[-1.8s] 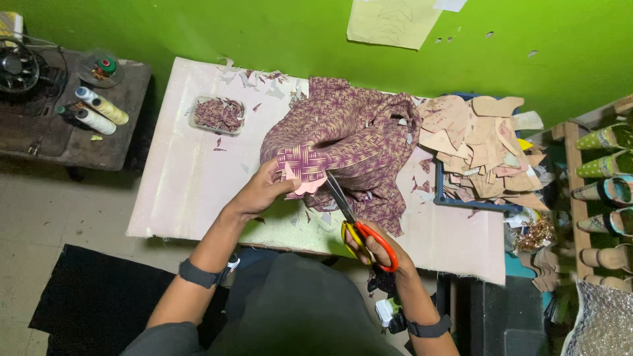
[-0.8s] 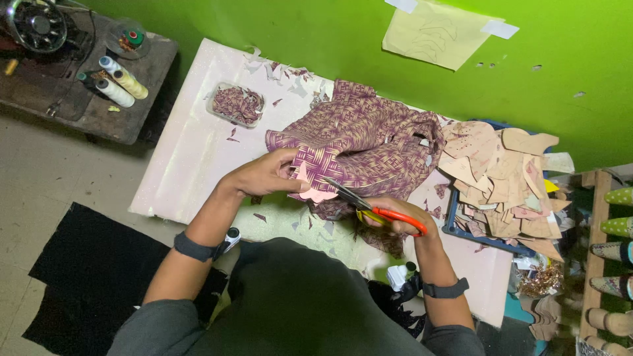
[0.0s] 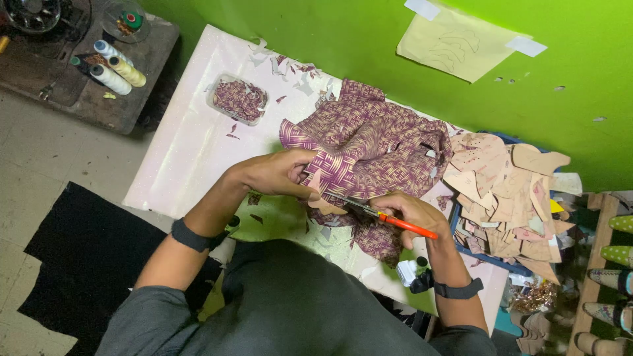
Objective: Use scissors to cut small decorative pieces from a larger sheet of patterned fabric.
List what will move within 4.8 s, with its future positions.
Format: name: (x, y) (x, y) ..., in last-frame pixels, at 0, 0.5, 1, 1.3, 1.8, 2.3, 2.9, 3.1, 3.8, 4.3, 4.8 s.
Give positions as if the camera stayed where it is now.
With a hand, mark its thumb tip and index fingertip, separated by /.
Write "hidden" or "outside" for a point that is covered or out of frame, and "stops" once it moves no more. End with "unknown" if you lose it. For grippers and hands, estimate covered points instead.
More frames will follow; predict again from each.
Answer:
scissors with orange and yellow handles: (376, 214) (373, 214) (372, 213) (375, 212) (374, 212) (371, 212) (367, 211) (365, 213) (360, 216) stops
pink template with patterned fabric piece: (322, 199) (326, 200) (327, 205) (328, 207) (333, 208) (334, 213) (348, 199) stops
left hand: (318, 199)/(331, 185) (323, 202)/(322, 188) (323, 206)/(324, 192) (321, 207)/(319, 188) (326, 208)/(330, 193) (330, 212)/(336, 195) (341, 199)/(349, 174) (345, 198)/(352, 172) (346, 200)/(353, 174) (344, 198)/(351, 165) (343, 201)/(350, 168)
right hand: (415, 248)/(387, 216) (420, 250)/(373, 221) (416, 254)/(370, 218) (412, 255)/(391, 213) (410, 254)/(385, 214) (406, 256)/(382, 216) (403, 253)/(353, 220) (395, 243)/(352, 224) (398, 254)/(351, 235) (396, 254)/(345, 239) (397, 255)/(352, 238)

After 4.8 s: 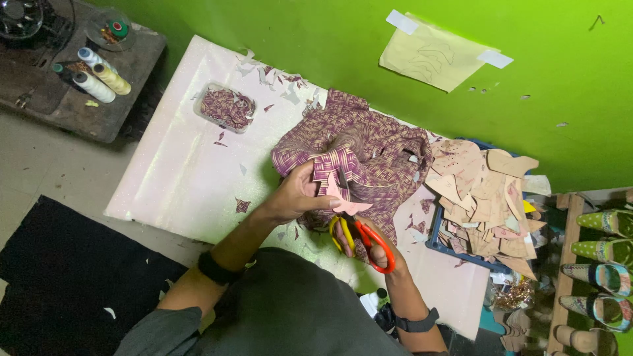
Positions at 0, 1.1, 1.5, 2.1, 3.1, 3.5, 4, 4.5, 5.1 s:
scissors with orange and yellow handles: (352, 220) (361, 220) (361, 224) (351, 228) (319, 212) (290, 173) (272, 150) (254, 156) (238, 125)
large purple patterned fabric: (357, 158) (357, 157) (358, 160) (358, 161) (361, 171) stops
pink template with patterned fabric piece: (342, 202) (334, 214) (325, 222) (306, 231) (233, 207) (219, 184) (208, 138) (192, 111) (179, 97)
left hand: (333, 203)/(340, 171) (329, 216)/(340, 189) (318, 225)/(336, 190) (302, 239)/(310, 222) (239, 216)/(233, 173) (219, 194)/(211, 155) (186, 140)/(200, 125) (179, 101)/(191, 95) (167, 102)/(187, 83)
right hand: (387, 253)/(342, 239) (399, 248)/(354, 239) (404, 244)/(359, 241) (357, 246)/(363, 241) (295, 241)/(303, 228) (246, 199)/(262, 186) (226, 144)/(240, 143) (208, 144)/(218, 149) (196, 111)/(207, 115)

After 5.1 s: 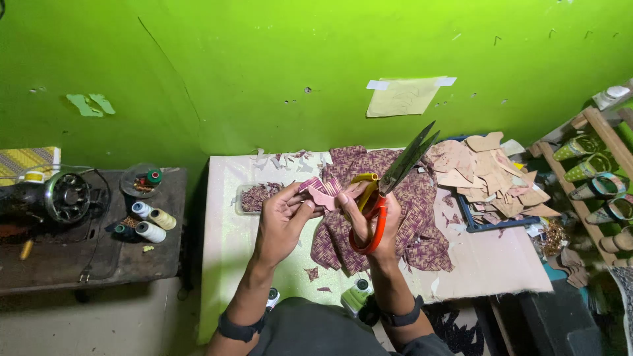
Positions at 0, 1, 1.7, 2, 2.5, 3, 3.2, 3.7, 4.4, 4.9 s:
scissors with orange and yellow handles: (382, 190) (383, 179) (386, 184) (391, 184) (391, 186) (381, 189) (373, 189) (373, 180) (379, 178) (381, 181)
pink template with patterned fabric piece: (321, 194) (316, 193) (316, 197) (316, 197) (318, 197) (315, 190) (312, 190) (316, 202) (319, 208) (321, 214)
left hand: (311, 202)/(317, 183) (306, 195)/(300, 185) (308, 196)/(306, 186) (310, 196)/(307, 198) (314, 198)/(307, 197) (312, 195)/(306, 183) (310, 194)/(303, 175) (320, 206)/(319, 186) (318, 212)/(314, 192) (320, 215)/(324, 202)
right hand: (344, 196)/(350, 195) (338, 197)/(354, 183) (342, 191)/(358, 182) (342, 190)/(359, 181) (344, 190)/(360, 181) (336, 197)/(349, 192) (334, 201)/(347, 193) (334, 196)/(346, 187) (339, 196)/(353, 185) (340, 197)/(353, 189)

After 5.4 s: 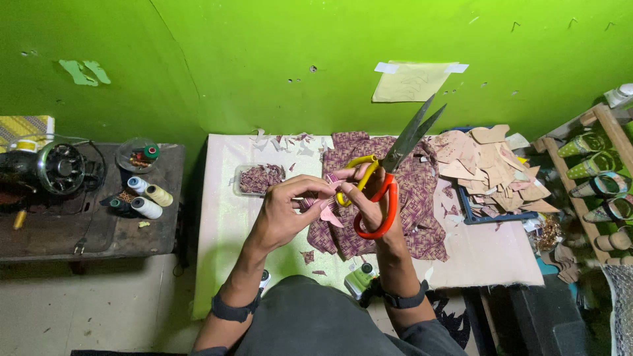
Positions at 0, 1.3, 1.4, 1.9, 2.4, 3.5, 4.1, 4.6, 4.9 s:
scissors with orange and yellow handles: (388, 166) (391, 220) (391, 229) (437, 246) (462, 240) (487, 246) (495, 246) (490, 245) (490, 245)
pink template with patterned fabric piece: (324, 203) (321, 193) (329, 192) (425, 189) (453, 190) (490, 206) stops
left hand: (324, 203)/(332, 190) (327, 203)/(327, 177) (335, 202)/(336, 175) (421, 198)/(437, 175) (447, 198)/(463, 174) (485, 210)/(498, 188) (488, 213)/(503, 190) stops
right hand: (348, 185)/(360, 175) (361, 241)/(370, 229) (380, 241)/(379, 238) (458, 267)/(426, 254) (487, 257)/(445, 248) (511, 263)/(473, 252) (522, 262)/(476, 251) (515, 267)/(481, 253) (513, 266)/(485, 251)

